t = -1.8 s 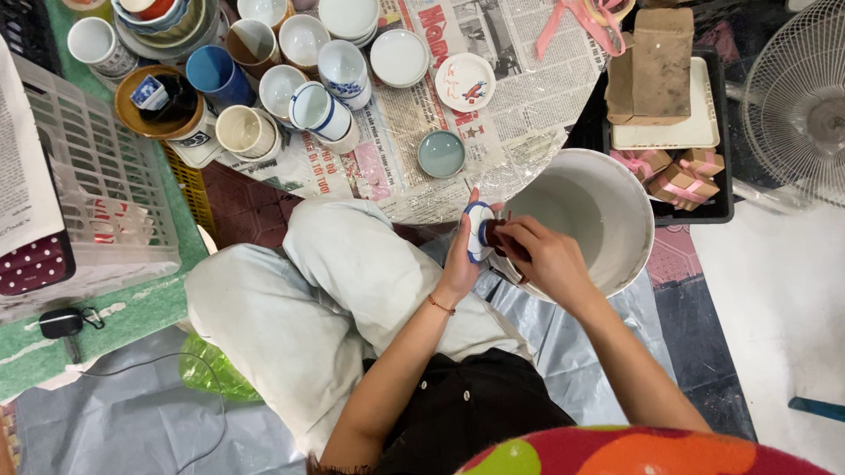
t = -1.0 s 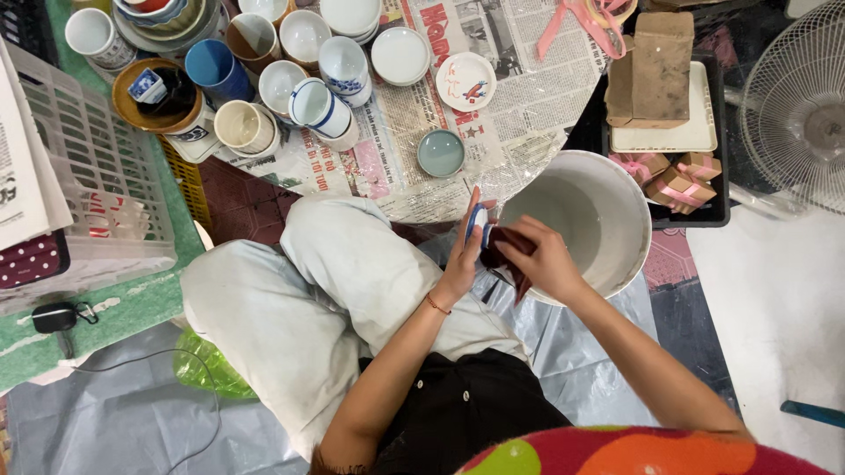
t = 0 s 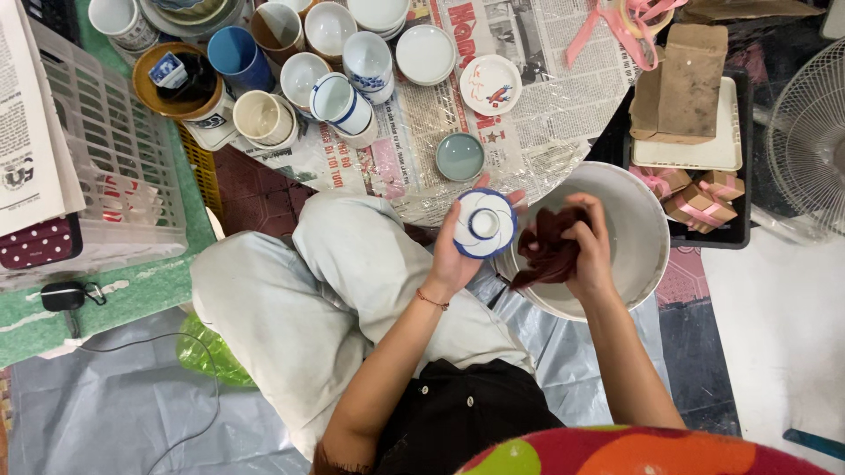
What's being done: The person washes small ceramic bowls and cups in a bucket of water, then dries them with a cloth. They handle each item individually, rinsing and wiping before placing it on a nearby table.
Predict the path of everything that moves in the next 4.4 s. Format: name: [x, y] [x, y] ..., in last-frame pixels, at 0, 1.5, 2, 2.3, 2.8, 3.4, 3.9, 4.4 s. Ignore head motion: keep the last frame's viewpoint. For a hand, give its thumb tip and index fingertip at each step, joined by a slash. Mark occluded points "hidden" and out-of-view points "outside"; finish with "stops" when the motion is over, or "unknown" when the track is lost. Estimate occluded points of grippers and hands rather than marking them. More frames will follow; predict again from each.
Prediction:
blue-and-white ceramic saucer: [483, 223] [420, 38] [423, 50] stops
dark red cloth: [548, 248] [492, 50] [506, 151] [500, 158] stops
white saucer with red motif: [490, 83] [490, 83] [490, 83] [490, 83] [498, 88] [573, 218] [540, 248] [552, 249]
left hand: [457, 199]/[490, 174] [437, 129]/[433, 113] [437, 151]/[433, 132] [434, 143]/[431, 127] [452, 148]/[464, 123] [540, 216]/[553, 209] [521, 231]/[526, 223] [528, 226]/[546, 236]
right hand: [568, 230]/[566, 198] [426, 82]/[429, 61] [514, 95]/[515, 92] [523, 122]/[516, 130] [522, 97]/[522, 105] [589, 215]/[594, 212] [551, 244]/[554, 232] [570, 244]/[568, 235]

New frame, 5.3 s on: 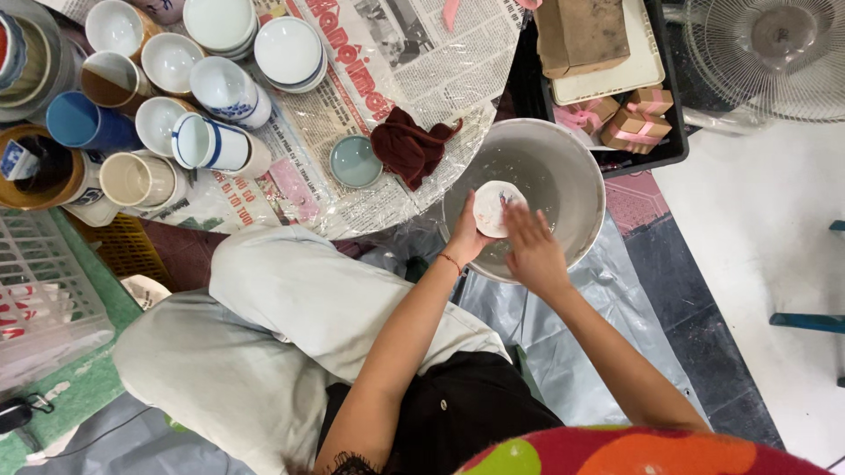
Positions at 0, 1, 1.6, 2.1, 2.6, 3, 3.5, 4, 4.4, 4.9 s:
left hand: [470, 194]/[495, 198] [472, 194]/[494, 203] [467, 197]/[478, 198] [460, 200]/[457, 201] [465, 199]/[473, 202] [489, 201]/[478, 190] [499, 205]/[491, 190] [475, 194]/[476, 178] [483, 201]/[486, 193] [470, 192]/[481, 191]
right hand: [508, 252]/[504, 208] [505, 246]/[489, 207] [490, 216]/[489, 222] [493, 211]/[490, 208] [516, 199]/[513, 198] [498, 215]/[505, 200] [504, 216]/[504, 203] [506, 231]/[493, 204] [519, 200]/[511, 207] [500, 205]/[485, 196]

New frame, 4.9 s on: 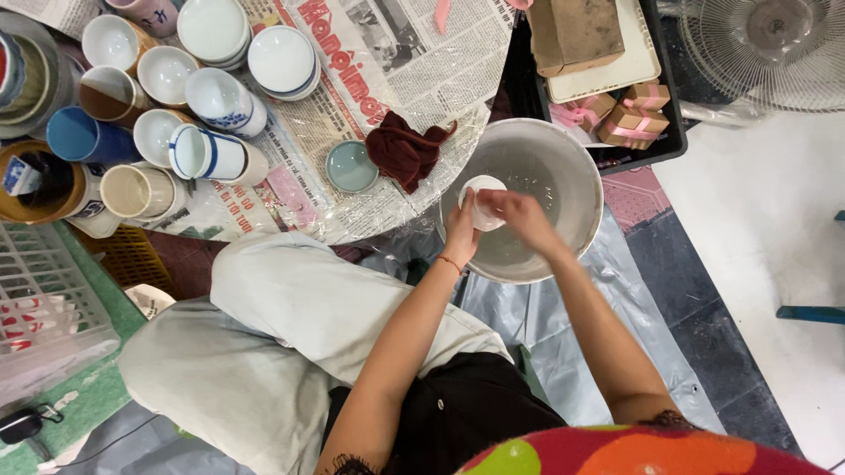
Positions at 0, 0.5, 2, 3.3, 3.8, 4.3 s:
right hand: [496, 203]/[482, 194] [471, 245]/[479, 207] [477, 244]/[487, 207] [471, 209]/[468, 181] [487, 209]/[490, 180] [491, 200]/[490, 195]

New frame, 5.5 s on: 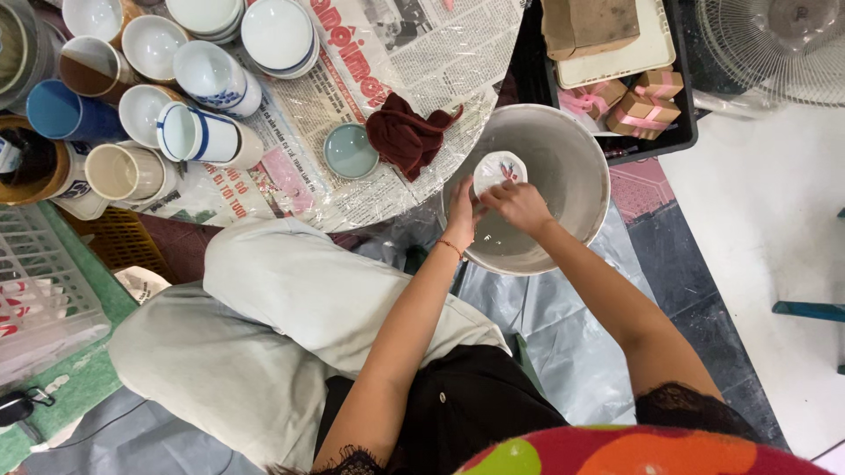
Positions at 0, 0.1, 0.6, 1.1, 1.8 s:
white saucer with red motif: [500, 177] [500, 186] [496, 193] [498, 193] [483, 190]
left hand: [470, 180]/[472, 178] [471, 174]/[486, 175] [475, 169]/[496, 163] [474, 171]/[495, 168] [489, 187]/[473, 173]
right hand: [496, 203]/[487, 196] [497, 214]/[487, 206] [501, 247]/[492, 194] [512, 241]/[485, 207] [495, 217]/[493, 207]

